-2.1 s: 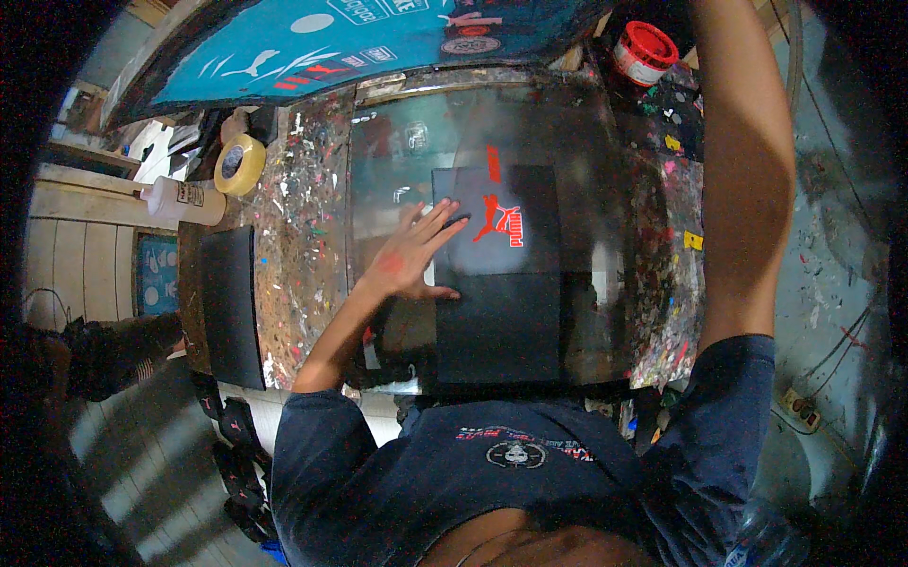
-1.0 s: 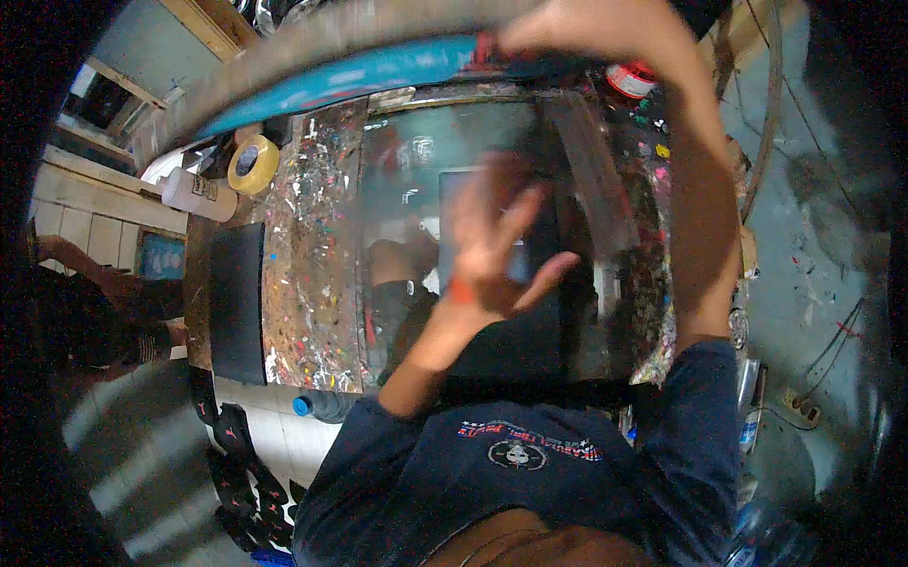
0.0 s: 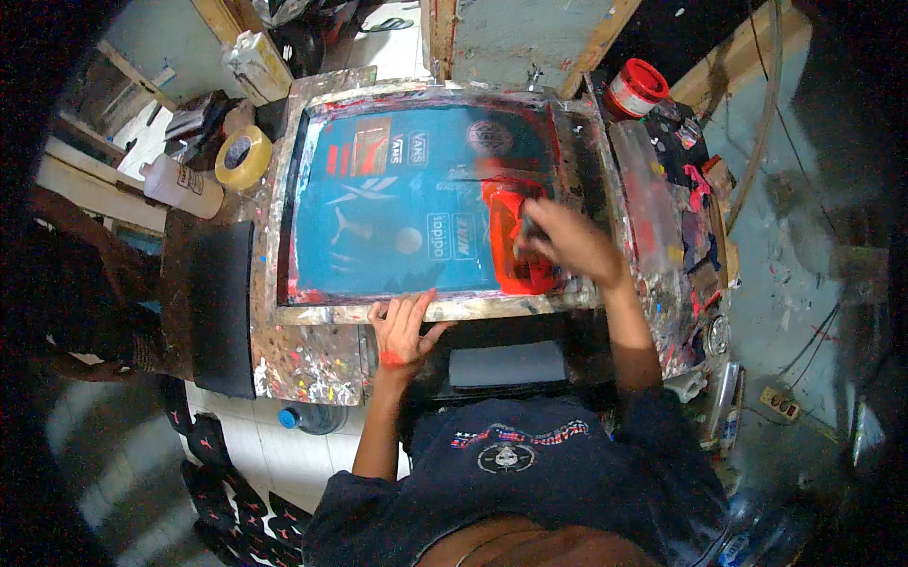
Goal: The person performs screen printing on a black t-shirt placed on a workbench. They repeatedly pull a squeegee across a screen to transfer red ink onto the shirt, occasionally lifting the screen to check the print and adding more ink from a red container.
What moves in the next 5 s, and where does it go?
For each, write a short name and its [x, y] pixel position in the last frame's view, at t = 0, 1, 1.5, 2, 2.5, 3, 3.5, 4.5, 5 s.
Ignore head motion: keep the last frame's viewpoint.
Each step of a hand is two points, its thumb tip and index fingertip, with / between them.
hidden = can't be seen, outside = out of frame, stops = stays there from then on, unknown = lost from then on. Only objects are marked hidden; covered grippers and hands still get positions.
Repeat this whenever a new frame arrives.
wooden screen frame with blue mesh: [428, 203] [436, 203] [432, 203] [446, 180] [464, 55] [419, 42] [423, 32] hidden hidden
small squeegee: [528, 227] [512, 178] [519, 280] hidden hidden hidden hidden hidden hidden
clear film with red logo: [647, 198] [647, 198] [647, 198] [647, 198] [647, 198] [647, 198] [647, 198] [531, 200] [528, 200]
black fabric panel with logo: [506, 363] [506, 363] [506, 363] [506, 363] [516, 280] [247, 276] [176, 308] hidden hidden
left hand: [446, 324]/[429, 290] [449, 331]/[421, 293] [449, 328]/[422, 289] [435, 274]/[402, 227] [475, 216]/[461, 185] [218, 233]/[171, 245] [655, 297]/[662, 272] [464, 302]/[473, 227] unknown
right hand: [522, 239]/[526, 214] [498, 189]/[504, 163] [515, 301]/[515, 276] [546, 252]/[558, 193] [570, 25]/outside [583, 8]/outside [548, 2]/outside unknown

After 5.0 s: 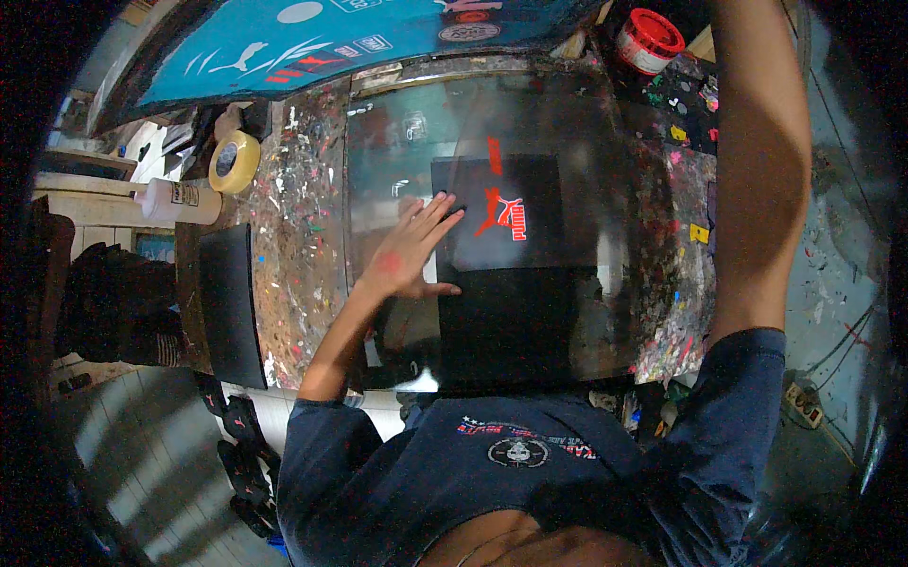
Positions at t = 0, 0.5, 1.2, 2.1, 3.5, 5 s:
wooden screen frame with blue mesh: hidden hidden [404, 197] [413, 193] [326, 48] [375, 27]
clear film with red logo: [509, 184] [509, 183] [665, 190] [665, 190] [665, 190] hidden
black fabric panel with logo: [503, 270] [503, 270] [489, 361] [489, 361] [399, 268] [237, 341]
black fabric panel with logo: hidden hidden hidden hidden [512, 282] [496, 271]

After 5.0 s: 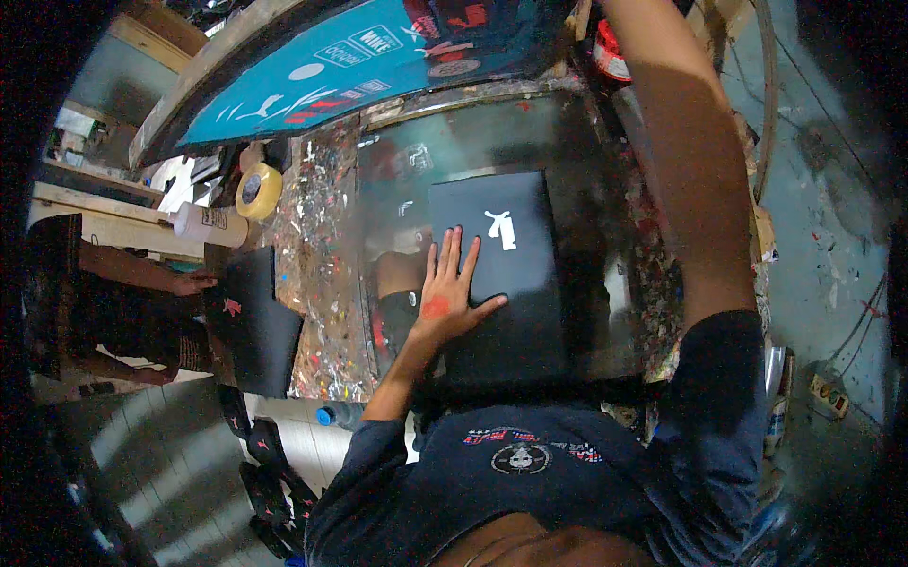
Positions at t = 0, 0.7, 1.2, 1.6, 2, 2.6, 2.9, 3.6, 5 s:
wooden screen frame with blue mesh: [362, 68] [375, 54] [358, 61] [350, 60] [348, 60] [345, 64] [341, 44] [293, 127] [393, 212]
clear film with red logo: hidden hidden hidden [501, 196] [500, 194] [501, 196] [501, 195] [631, 157] [631, 157]
black fabric panel with logo: [499, 281] [504, 276] [500, 274] [503, 281] [503, 281] [505, 283] [508, 285] [423, 274] [423, 274]
left hand: [504, 298]/[474, 236] [565, 281]/[545, 211] [616, 256]/[626, 211] [463, 297]/[467, 219] [463, 297]/[466, 222] [461, 297]/[465, 220] [463, 298]/[467, 222] [567, 255]/[538, 185] [454, 321]/[440, 280]
right hand: outside outside outside outside outside outside outside [475, 74]/outside [531, 269]/[525, 237]

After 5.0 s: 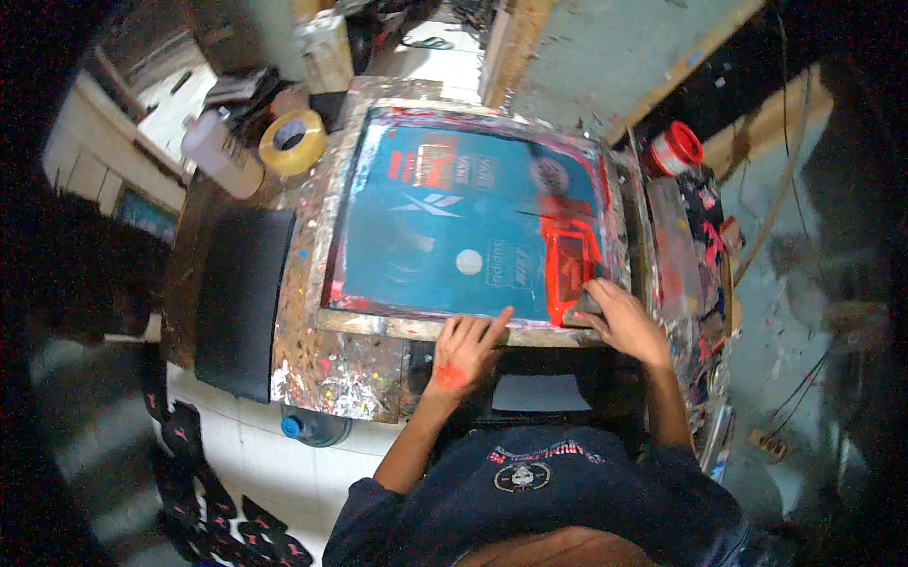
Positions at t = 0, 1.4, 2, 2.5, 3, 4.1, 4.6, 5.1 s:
wooden screen frame with blue mesh: [468, 224] [521, 143] [585, 84] [568, 75] [582, 76] [574, 75] [573, 74] [565, 66]
clear film with red logo: [675, 248] [675, 248] [675, 248] [675, 248] [664, 248] [575, 243] [573, 243] [580, 239]
black fabric panel with logo: [541, 393] [541, 393] [512, 292] [328, 262] [328, 262] hidden hidden hidden
black fabric panel with logo: hidden hidden hidden [560, 314] [560, 314] [586, 314] [605, 311] [672, 404]
left hand: [499, 348]/[509, 306] [545, 252]/[542, 220] [467, 251]/[463, 232] [562, 245]/[550, 213] [637, 323]/[646, 298] [499, 333]/[525, 265] [501, 331]/[523, 265] [563, 300]/[567, 254]
right hand: [583, 313]/[586, 285] [637, 217]/[671, 146] [671, 92]/[684, 30] [677, 79]/[691, 33] [668, 66]/[679, 28] [668, 45]/[673, 12] stops

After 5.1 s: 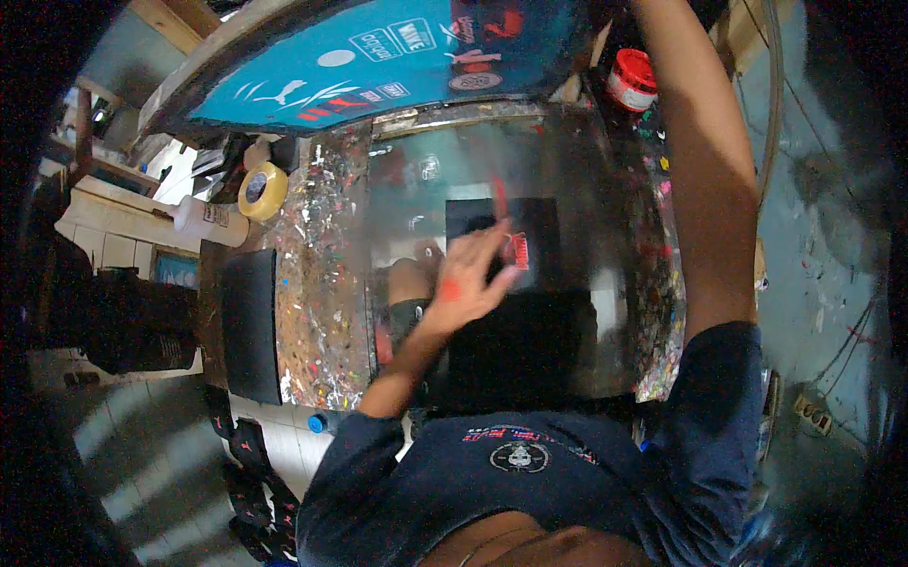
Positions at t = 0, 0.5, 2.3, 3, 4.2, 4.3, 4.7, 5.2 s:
wooden screen frame with blue mesh: [376, 64] [398, 220] [421, 228] [374, 83] [373, 64] [373, 62] [364, 65] [366, 80]
small squeegee: hidden [523, 277] [517, 298] hidden hidden hidden hidden hidden
clear film with red logo: [511, 213] [680, 204] stops
black fabric panel with logo: hidden hidden hidden hidden [234, 339] [236, 335] [241, 336] [466, 302]
left hand: [514, 279]/[507, 230] [451, 326]/[425, 270] [450, 338]/[410, 296] [467, 235]/[456, 215] [282, 317]/[272, 317] [283, 318]/[273, 314] [268, 326]/[261, 320] [419, 268]/[399, 243]
right hand: outside [503, 309]/[519, 259] [494, 340]/[508, 292] [467, 36]/outside outside outside outside [466, 7]/outside

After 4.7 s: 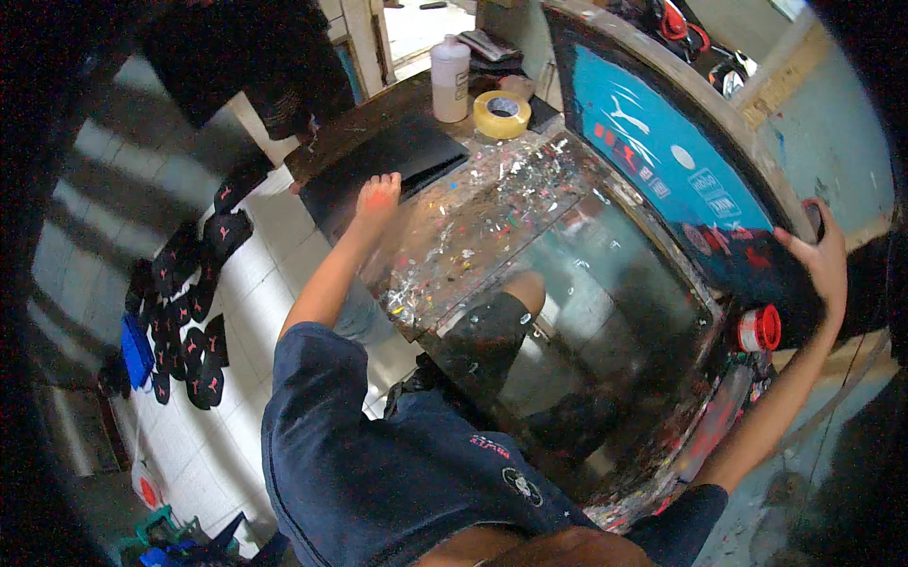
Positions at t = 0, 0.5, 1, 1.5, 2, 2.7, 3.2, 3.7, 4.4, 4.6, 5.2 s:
wooden screen frame with blue mesh: [681, 159] [692, 179] [722, 209] [723, 210] [716, 195] stops
clear film with red logo: [714, 421] [712, 418] [711, 415] [710, 412] [634, 332] stops
black fabric panel with logo: [380, 173] [614, 352] [629, 384] [653, 375] [628, 376] [614, 373] stops
left hand: [390, 191]/[391, 181] [564, 295]/[568, 265] [580, 361]/[591, 328] [653, 469]/[673, 450] [602, 331]/[625, 273] [620, 307]/[602, 293] [617, 291]/[597, 294] [618, 304]/[592, 305] stops
right hand: [780, 231]/[804, 201] [769, 220]/[799, 199] [777, 220]/[795, 197] [779, 222]/[797, 197] [783, 205]/[805, 188] stops

